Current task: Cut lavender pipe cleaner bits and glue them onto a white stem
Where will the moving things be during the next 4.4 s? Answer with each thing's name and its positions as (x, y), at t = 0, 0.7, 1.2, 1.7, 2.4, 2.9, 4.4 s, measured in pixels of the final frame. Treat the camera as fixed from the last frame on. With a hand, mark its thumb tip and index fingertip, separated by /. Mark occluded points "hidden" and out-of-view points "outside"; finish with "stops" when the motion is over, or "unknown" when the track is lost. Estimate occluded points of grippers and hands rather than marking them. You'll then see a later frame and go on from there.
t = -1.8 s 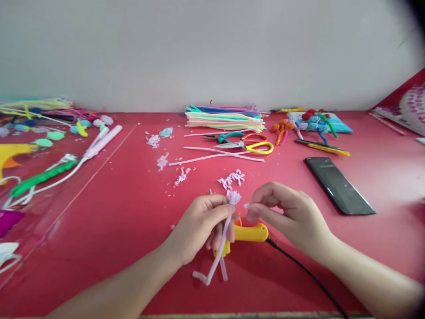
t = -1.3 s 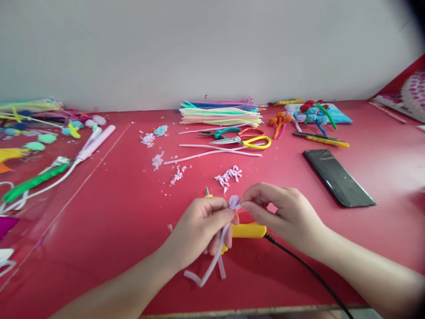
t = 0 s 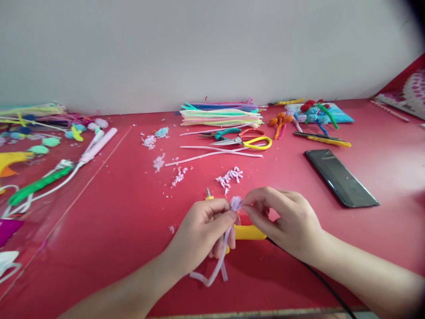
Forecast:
lavender pipe cleaner flower on white stem: (236, 205) (236, 205) (237, 224) (238, 223) (235, 209) (236, 210) (216, 182)
yellow hot glue gun: (240, 233) (240, 233) (240, 233) (240, 233) (240, 233) (240, 233) (227, 233)
left hand: (235, 212)/(234, 232) (232, 211)/(230, 234) (225, 226)/(241, 215) (223, 227)/(246, 215) (234, 218)/(237, 232) (236, 219)/(239, 235) (216, 193)/(222, 199)
right hand: (252, 210)/(247, 207) (255, 213)/(251, 207) (263, 228)/(257, 228) (261, 227)/(256, 233) (255, 226)/(249, 211) (253, 219)/(250, 213) (238, 239)/(234, 224)

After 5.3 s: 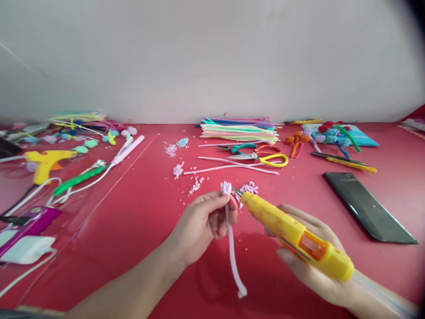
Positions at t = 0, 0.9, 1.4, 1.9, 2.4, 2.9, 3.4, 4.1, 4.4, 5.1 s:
lavender pipe cleaner flower on white stem: (226, 189) (229, 192) (229, 191) (228, 191) (213, 173) (232, 188) (236, 193) (236, 194) (240, 199) (244, 208)
yellow hot glue gun: (292, 232) (292, 232) (283, 225) (276, 220) (270, 217) (247, 258) stops
small lavender pipe cleaner bit: hidden hidden hidden hidden hidden hidden hidden (258, 194) (250, 195) (248, 210)
left hand: (227, 197)/(235, 210) (230, 200)/(237, 212) (230, 200)/(236, 212) (228, 199)/(236, 212) (216, 185)/(225, 191) (231, 198)/(237, 203) (234, 202)/(243, 207) (236, 207)/(246, 214) (236, 211)/(245, 222) (242, 218)/(249, 233)
right hand: (276, 247)/(273, 241) (275, 247)/(281, 250) unknown

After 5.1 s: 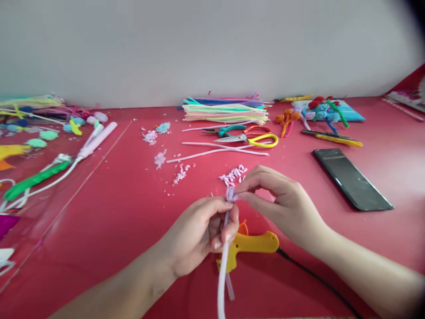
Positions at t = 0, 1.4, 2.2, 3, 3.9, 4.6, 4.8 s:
lavender pipe cleaner flower on white stem: (230, 195) (232, 195) (231, 198) (229, 208) (228, 207) (224, 201) (218, 192)
left hand: (229, 205)/(236, 221) (232, 207)/(238, 226) (228, 206)/(232, 229) (224, 209)/(236, 218) (221, 209)/(233, 212) (219, 207)/(223, 224) (220, 205)/(228, 227)
right hand: (244, 194)/(239, 198) (248, 197)/(242, 199) (257, 204)/(253, 203) (249, 210)/(249, 214) (248, 207)/(249, 214) (248, 204)/(247, 208) (257, 199)/(253, 202)

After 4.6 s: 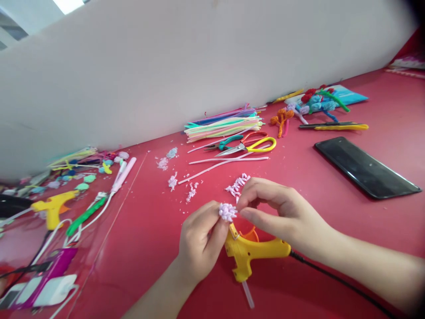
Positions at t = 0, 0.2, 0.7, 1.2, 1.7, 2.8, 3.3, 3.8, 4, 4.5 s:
lavender pipe cleaner flower on white stem: (227, 212) (220, 205) (234, 209) (235, 211) (211, 190) (203, 186) stops
yellow hot glue gun: (248, 251) (248, 251) (248, 251) (248, 251) (237, 249) (257, 206) stops
left hand: (224, 218)/(229, 233) (223, 216)/(232, 235) (233, 220)/(243, 240) (235, 221)/(243, 241) (212, 198)/(212, 209) (205, 192)/(212, 202) stops
right hand: (244, 212)/(243, 216) (251, 207)/(246, 210) (247, 213)/(239, 212) (246, 211)/(241, 215) (242, 247)/(245, 233) (251, 223)/(243, 218) (248, 222)/(251, 226) (248, 221)/(257, 227) (246, 222)/(259, 228) (246, 223)/(261, 229)

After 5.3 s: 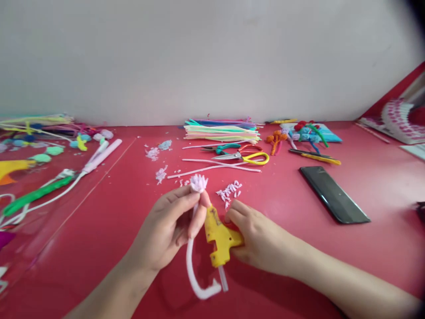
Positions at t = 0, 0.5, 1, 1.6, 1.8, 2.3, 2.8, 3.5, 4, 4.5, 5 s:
lavender pipe cleaner flower on white stem: (199, 184) (218, 195) (222, 198) (230, 208) (230, 210) (230, 210) (229, 209) (231, 214) stops
yellow hot glue gun: (224, 237) (234, 245) stops
small lavender pipe cleaner bit: hidden hidden (241, 190) (234, 209) (235, 210) (234, 210) (233, 209) hidden hidden hidden hidden
left hand: (199, 193)/(208, 207) (218, 205)/(225, 214) (222, 209)/(228, 217) (229, 216)/(238, 229) (229, 217)/(237, 232) (229, 218)/(235, 234) (228, 216)/(233, 232) (228, 221)/(231, 234) (227, 220)/(231, 238) stops
right hand: (236, 246)/(231, 234) (242, 193)/(240, 196) (247, 192)/(240, 193) (241, 205)/(238, 210) (241, 207)/(238, 211) (242, 210)/(241, 213) (245, 213)/(241, 215) (249, 226)/(245, 223) (245, 219)/(240, 221) stops

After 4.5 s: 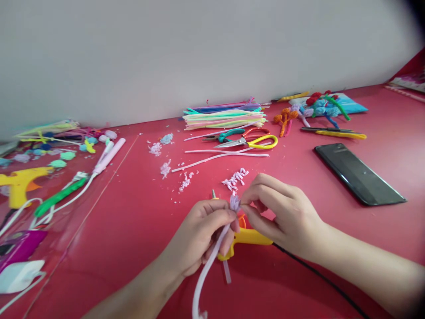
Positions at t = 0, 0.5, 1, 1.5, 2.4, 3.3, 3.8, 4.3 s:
left hand: (233, 212)/(238, 231) (234, 212)/(236, 232) (233, 214)/(236, 232) (233, 211)/(237, 229) (230, 213)/(235, 229) (229, 215)/(234, 233) (230, 208)/(240, 221) (232, 210)/(239, 226)
right hand: (250, 208)/(244, 210) (250, 210)/(244, 210) (248, 209)/(244, 210) (252, 211)/(245, 208) (257, 219)/(251, 219) (256, 215)/(254, 222) (251, 206)/(242, 199) (248, 205)/(242, 207)

